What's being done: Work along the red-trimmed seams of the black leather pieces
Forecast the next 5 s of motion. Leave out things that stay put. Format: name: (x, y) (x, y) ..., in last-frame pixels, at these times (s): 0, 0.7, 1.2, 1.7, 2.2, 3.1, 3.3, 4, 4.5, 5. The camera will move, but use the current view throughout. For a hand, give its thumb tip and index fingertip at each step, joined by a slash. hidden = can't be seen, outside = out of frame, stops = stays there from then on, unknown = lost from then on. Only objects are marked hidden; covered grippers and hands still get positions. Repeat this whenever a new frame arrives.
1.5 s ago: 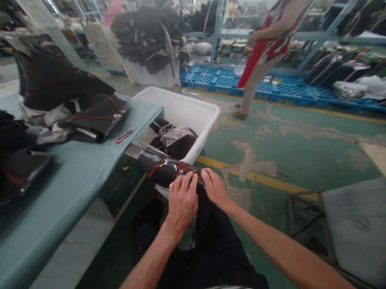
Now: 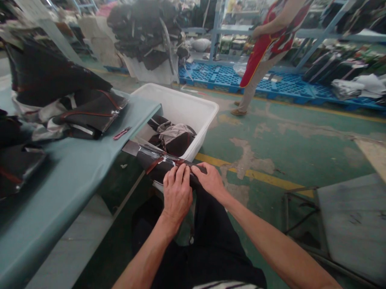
left hand: (186, 185)/(188, 167) (188, 186)/(187, 168) (191, 168)/(187, 168) (190, 167)/(187, 166) (183, 170)/(164, 163) (174, 164)/(149, 164) (171, 165)/(146, 161) (170, 168)/(148, 166) (169, 166)/(147, 164) (168, 165)/(157, 163)
right hand: (193, 167)/(195, 170) (203, 170)/(196, 164) unknown

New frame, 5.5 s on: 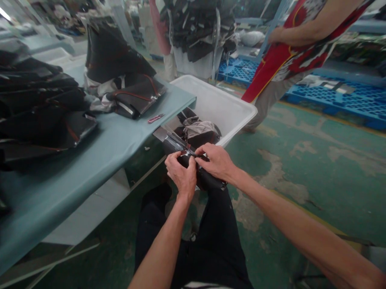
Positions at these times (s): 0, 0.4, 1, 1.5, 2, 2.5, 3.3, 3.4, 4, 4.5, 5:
left hand: (190, 158)/(181, 154) (190, 156)/(181, 153) (190, 157)/(181, 152) (189, 157)/(181, 152) (193, 160)/(191, 160) (192, 159)/(191, 160) (191, 160)/(192, 163) (191, 160)/(192, 163) (191, 160)/(193, 163) (194, 155)/(192, 162) (192, 156)/(189, 158)

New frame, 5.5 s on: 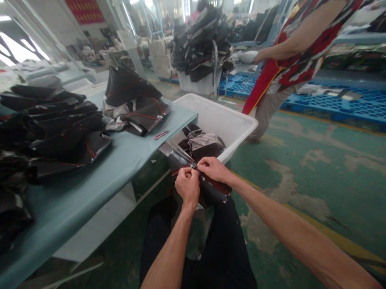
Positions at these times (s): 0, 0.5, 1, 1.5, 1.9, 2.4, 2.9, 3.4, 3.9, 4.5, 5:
left hand: (192, 171)/(193, 172) (193, 171)/(194, 174) (192, 171)/(193, 174) (192, 171)/(193, 173) (191, 170)/(192, 174) (190, 170)/(191, 173) (188, 169)/(189, 173) (189, 170)/(190, 173) (189, 170)/(190, 173) (190, 164)/(187, 172) (188, 166)/(187, 167)

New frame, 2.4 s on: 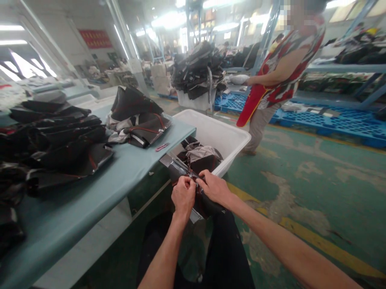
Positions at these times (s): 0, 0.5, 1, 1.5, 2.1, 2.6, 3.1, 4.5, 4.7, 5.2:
right hand: (198, 178)/(200, 176) (196, 177)/(199, 179) (193, 176)/(192, 176) (194, 176)/(193, 178) (195, 175)/(193, 177) (195, 176)/(193, 177) (194, 176)/(194, 175) (194, 174)/(193, 177) (194, 174)/(193, 176) (190, 174)/(190, 175)

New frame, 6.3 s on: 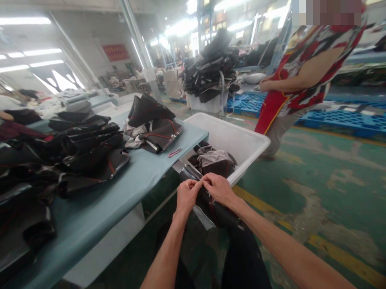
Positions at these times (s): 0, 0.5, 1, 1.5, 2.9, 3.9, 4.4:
right hand: (204, 182)/(202, 183) (204, 180)/(203, 183) (204, 180)/(206, 180) (206, 178)/(207, 181) (200, 179)/(200, 176) (193, 172)/(199, 172) (189, 169)/(195, 169)

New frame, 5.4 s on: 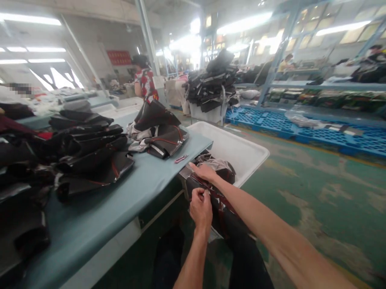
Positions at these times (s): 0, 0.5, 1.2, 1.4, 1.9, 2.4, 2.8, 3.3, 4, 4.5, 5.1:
left hand: (204, 192)/(204, 193) (202, 190)/(203, 192) (197, 178)/(184, 173) (192, 175)/(184, 173) (188, 174)/(185, 173) (189, 174)/(185, 173) (187, 173)/(184, 172) (211, 165)/(207, 162) (211, 170)/(204, 177) (210, 172)/(204, 179) (209, 168)/(204, 175)

